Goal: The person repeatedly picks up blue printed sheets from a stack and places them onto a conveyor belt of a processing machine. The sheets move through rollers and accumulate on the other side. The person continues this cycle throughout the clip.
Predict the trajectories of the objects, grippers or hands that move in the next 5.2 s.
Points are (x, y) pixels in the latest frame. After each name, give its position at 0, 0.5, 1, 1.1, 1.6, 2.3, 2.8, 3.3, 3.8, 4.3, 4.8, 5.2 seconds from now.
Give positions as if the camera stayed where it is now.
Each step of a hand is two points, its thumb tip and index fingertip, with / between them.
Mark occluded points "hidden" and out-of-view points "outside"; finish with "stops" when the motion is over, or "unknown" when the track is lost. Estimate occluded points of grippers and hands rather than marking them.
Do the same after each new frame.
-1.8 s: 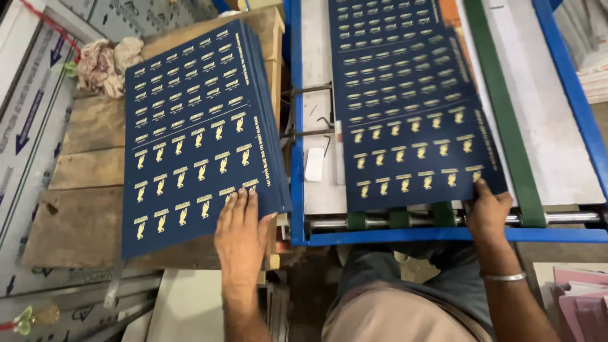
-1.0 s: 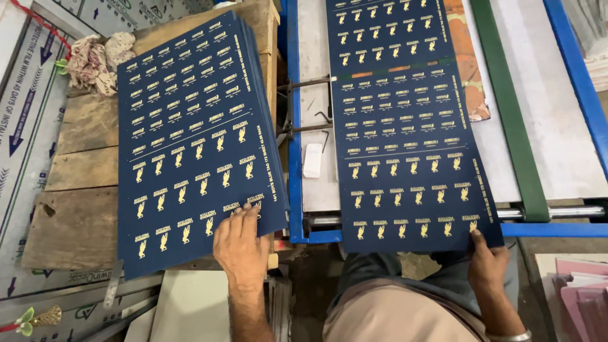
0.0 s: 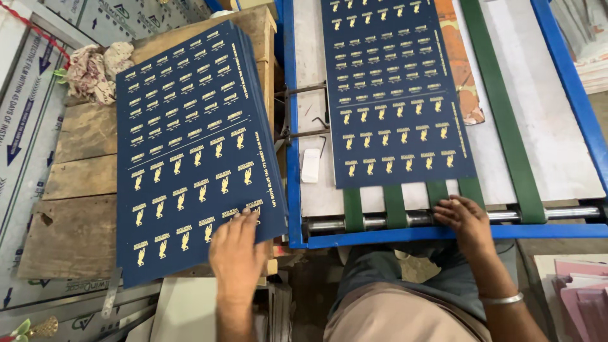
blue sheet with gold print: (193, 147) (256, 168) (383, 123) (406, 122) (403, 163) (402, 144) (370, 30) stops
blue sheet with gold print: hidden (157, 149) (157, 149) (157, 149) (157, 149) (157, 149) (157, 149) (178, 153) (284, 156) (413, 127) (405, 170) (402, 149)
left hand: (258, 235)/(254, 211) (355, 237)/(350, 209) (272, 216)/(242, 193) (269, 221)/(247, 195) (264, 221)/(252, 198) (264, 222)/(253, 202) (266, 227)/(253, 204) (231, 211)/(228, 194) (350, 244)/(328, 210) (265, 221)/(252, 195) (259, 215)/(249, 195) (254, 224)/(251, 197)
right hand: (456, 201)/(451, 196) (365, 223)/(350, 212) (461, 178)/(469, 170) (477, 178)/(487, 169) (479, 239)/(483, 235) (461, 208)/(470, 200) (456, 195)/(453, 193) (421, 210)/(411, 202) (396, 201)/(389, 198) (487, 187)/(490, 181) (478, 247)/(475, 247) (468, 219)/(469, 215)

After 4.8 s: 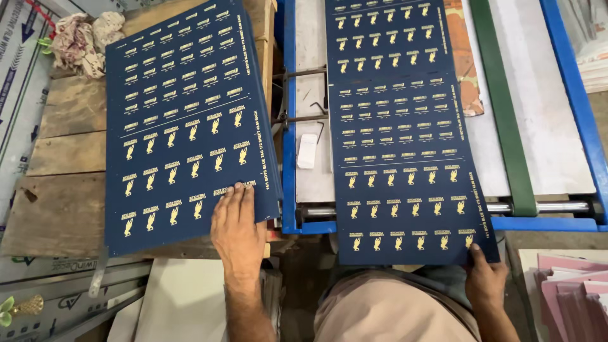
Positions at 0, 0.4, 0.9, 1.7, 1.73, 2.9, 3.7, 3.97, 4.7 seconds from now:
blue sheet with gold print: (407, 166) (405, 145) (403, 120) outside stops
blue sheet with gold print: (185, 123) (185, 123) (185, 123) (250, 143) (253, 141) (408, 160) (403, 134) (399, 119) (406, 26)
blue sheet with gold print: hidden hidden hidden (190, 130) (190, 130) (190, 130) (190, 130) (190, 130) (233, 137)
left hand: (258, 208)/(248, 187) (253, 217)/(251, 189) (260, 219)/(252, 193) (325, 233)/(319, 201) (335, 236)/(327, 203) (255, 224)/(251, 197) (262, 222)/(254, 194) (259, 222)/(252, 195) (312, 224)/(308, 195)
right hand: (474, 246)/(471, 245) (465, 217)/(466, 214) (461, 193)/(457, 192) (358, 236)/(344, 213) (354, 233)/(342, 213) (477, 235)/(480, 230) (464, 200)/(469, 194) (455, 187)/(451, 188) (385, 226)/(371, 209)

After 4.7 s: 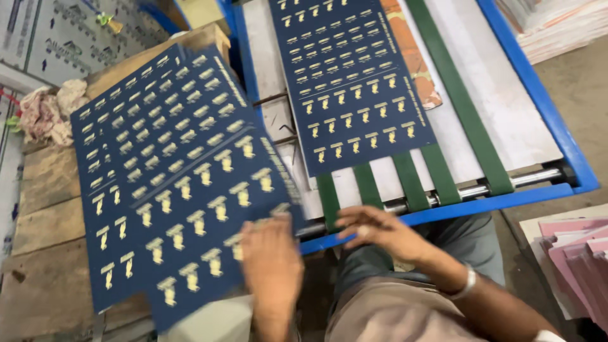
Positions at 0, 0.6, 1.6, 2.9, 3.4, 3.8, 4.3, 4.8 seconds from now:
blue sheet with gold print: (195, 181) (311, 153) (375, 161) (319, 39) stops
blue sheet with gold print: (105, 195) (105, 195) (105, 195) (142, 191) (269, 154) (367, 126) (366, 146) (363, 152)
left hand: (292, 243)/(281, 217) (255, 237)/(220, 215) (237, 248)/(223, 225) (203, 246)/(194, 229) (304, 249)/(286, 226) (252, 217)/(236, 206) (359, 297)/(362, 281) (247, 235)/(230, 215)
right hand: (362, 229)/(346, 215) (419, 180)/(417, 171) (457, 225)/(456, 217) (395, 203)/(385, 195) (387, 205)/(379, 190) (450, 171)/(457, 159) (451, 197)/(458, 186) (438, 213)/(443, 201)

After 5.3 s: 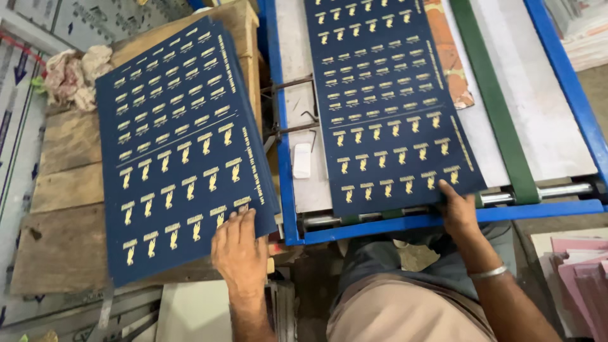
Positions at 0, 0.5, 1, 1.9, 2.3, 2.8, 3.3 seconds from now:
blue sheet with gold print: (391, 123) (352, 35) (352, 35) (352, 35) (352, 35) (352, 35) hidden
blue sheet with gold print: (179, 152) (179, 152) (258, 162) (407, 131) (393, 159) (389, 133) (380, 101)
left hand: (261, 232)/(250, 209) (243, 240)/(225, 214) (328, 242)/(323, 214) (251, 227)/(242, 206) (246, 224)/(236, 206) (250, 230)/(238, 209) (249, 236)/(238, 206)
right hand: (444, 185)/(452, 182) (430, 200)/(420, 195) (342, 232)/(328, 219) (472, 196)/(482, 193) (465, 232)/(471, 222) (451, 194)/(456, 185) (446, 185)/(442, 179)

